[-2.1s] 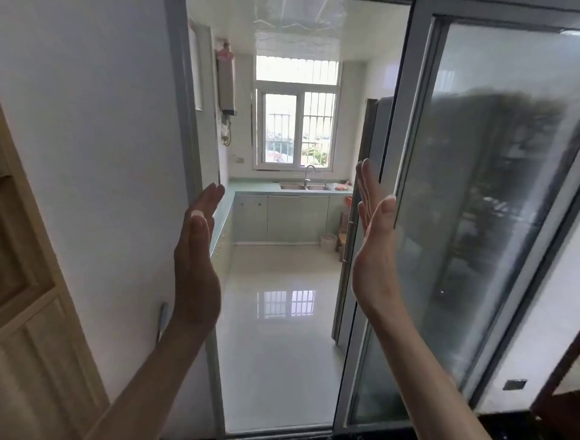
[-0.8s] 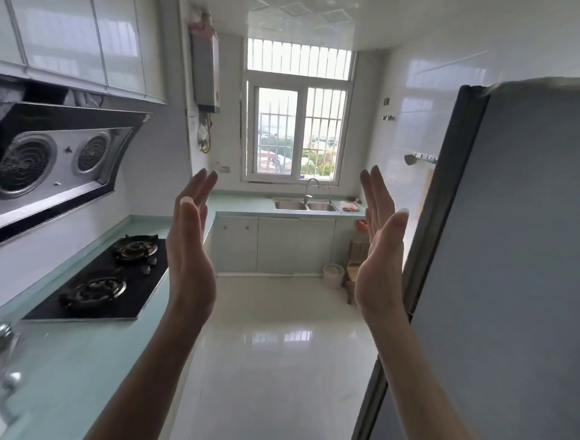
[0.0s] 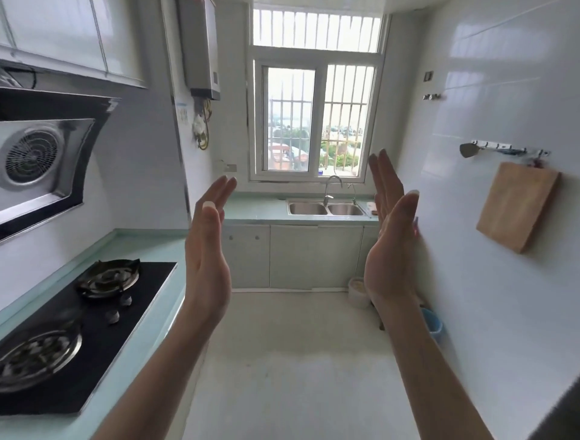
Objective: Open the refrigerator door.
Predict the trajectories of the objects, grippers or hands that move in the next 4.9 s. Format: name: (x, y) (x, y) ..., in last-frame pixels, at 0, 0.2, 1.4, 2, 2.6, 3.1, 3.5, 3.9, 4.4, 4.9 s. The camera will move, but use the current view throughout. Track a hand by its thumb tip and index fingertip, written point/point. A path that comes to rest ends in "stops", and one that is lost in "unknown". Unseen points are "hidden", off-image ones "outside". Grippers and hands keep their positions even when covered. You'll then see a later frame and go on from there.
upper refrigerator door: (577, 195) (577, 195) (577, 195) (577, 195) (577, 195) (577, 195) (577, 195) (577, 195) (577, 195) outside

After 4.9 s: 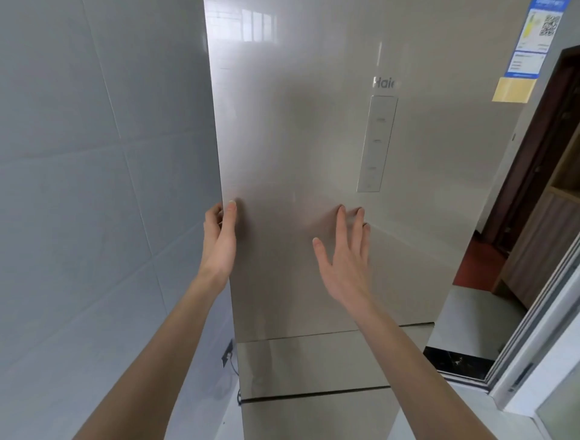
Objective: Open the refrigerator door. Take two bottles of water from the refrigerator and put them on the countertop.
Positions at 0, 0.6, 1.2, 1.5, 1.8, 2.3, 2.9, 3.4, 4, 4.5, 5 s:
upper refrigerator door: (349, 172) (373, 192) (464, 236) outside (515, 212) stops
blue-label lemon soda water bottle: hidden hidden (325, 141) (325, 141) (325, 141) (325, 141) (325, 141) (325, 141) (325, 141) (324, 136) (336, 139)
left hand: (229, 204)/(224, 201) (231, 290)/(246, 266) outside/(326, 380) outside/(325, 407) outside/(274, 413) (292, 333)/(300, 260) (301, 207)/(304, 180) (286, 150)/(289, 133) (291, 125)/(286, 120) (295, 122)/(297, 137) (303, 117)/(300, 138)
right hand: (317, 238)/(344, 206) (341, 283)/(369, 242) (450, 407)/outside unknown

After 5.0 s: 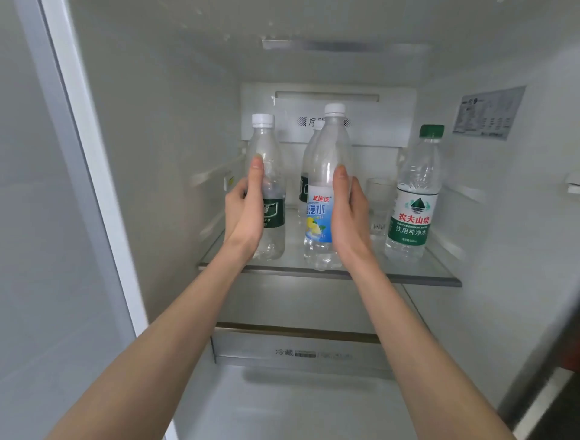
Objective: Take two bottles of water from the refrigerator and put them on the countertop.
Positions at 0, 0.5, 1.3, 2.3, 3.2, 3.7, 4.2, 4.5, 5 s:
green-label water bottle with white cap: (266, 189) (263, 203) outside hidden hidden hidden hidden hidden hidden
blue-label lemon soda water bottle: (328, 189) (343, 205) outside hidden hidden hidden hidden hidden hidden
left hand: (260, 153)/(270, 184) (244, 153)/(284, 194) outside unknown
right hand: (337, 175)/(332, 181) (359, 188)/(347, 188) (359, 407)/(317, 380) unknown

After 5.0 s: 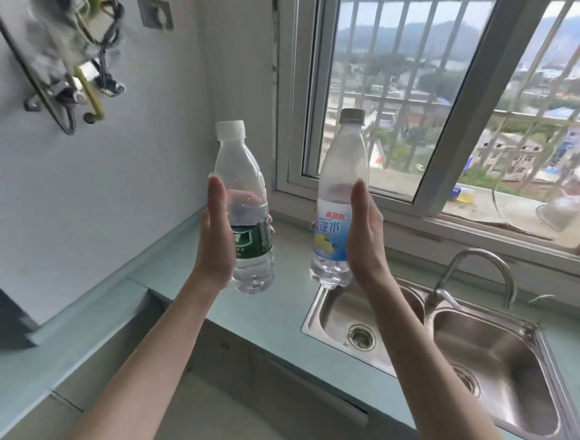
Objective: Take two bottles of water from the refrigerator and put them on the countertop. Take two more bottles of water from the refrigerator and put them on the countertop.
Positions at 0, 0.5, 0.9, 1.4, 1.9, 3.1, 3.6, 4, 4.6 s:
green-label water bottle with white cap: (245, 209) (211, 195) (226, 181) (219, 194) (217, 216) (222, 230) (230, 223) (223, 211) (223, 211)
blue-label lemon soda water bottle: (341, 200) (292, 192) (283, 187) (271, 202) (264, 226) (261, 242) stops
left hand: (214, 179)/(258, 203) (193, 178)/(226, 200) (216, 166)/(235, 186) (233, 198)/(221, 197) (228, 223)/(219, 220) (230, 240)/(223, 228) (236, 234)/(232, 222) (229, 208)/(221, 204) (224, 190)/(239, 186)
right hand: (354, 180)/(327, 199) (281, 168)/(281, 191) (278, 171)/(277, 175) (253, 195)/(266, 191) (245, 218)/(260, 214) (242, 233)/(257, 227) (248, 229)/(266, 226) (245, 215)/(274, 208) (300, 198)/(302, 192)

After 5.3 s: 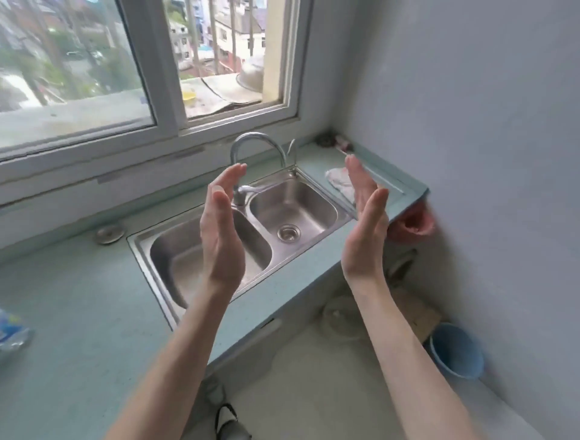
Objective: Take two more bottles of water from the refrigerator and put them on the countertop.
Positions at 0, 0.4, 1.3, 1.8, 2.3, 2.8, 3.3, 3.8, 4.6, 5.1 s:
left hand: (218, 188)/(243, 167) (416, 144)/(436, 137) outside unknown
right hand: (384, 185)/(355, 157) outside/(539, 153) outside unknown

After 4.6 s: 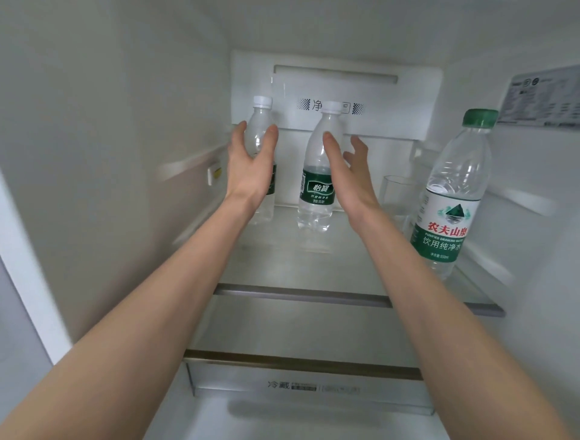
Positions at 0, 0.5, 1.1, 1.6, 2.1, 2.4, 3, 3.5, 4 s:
green-label water bottle with white cap: (261, 159) (266, 166) (269, 180) (247, 217) (227, 265) (300, 369) hidden hidden hidden
green-label water bottle with white cap: (320, 169) (325, 173) (360, 180) (372, 220) (414, 292) outside hidden hidden hidden
left hand: (272, 128)/(245, 121) (280, 142)/(268, 157) (273, 134)/(272, 166) (238, 167)/(262, 195) (195, 213)/(254, 254) (271, 309)/(342, 350) unknown
right hand: (328, 134)/(353, 134) (334, 144)/(337, 160) (386, 124)/(344, 156) (420, 165)/(354, 173) (472, 246)/(390, 242) outside/(504, 373) unknown

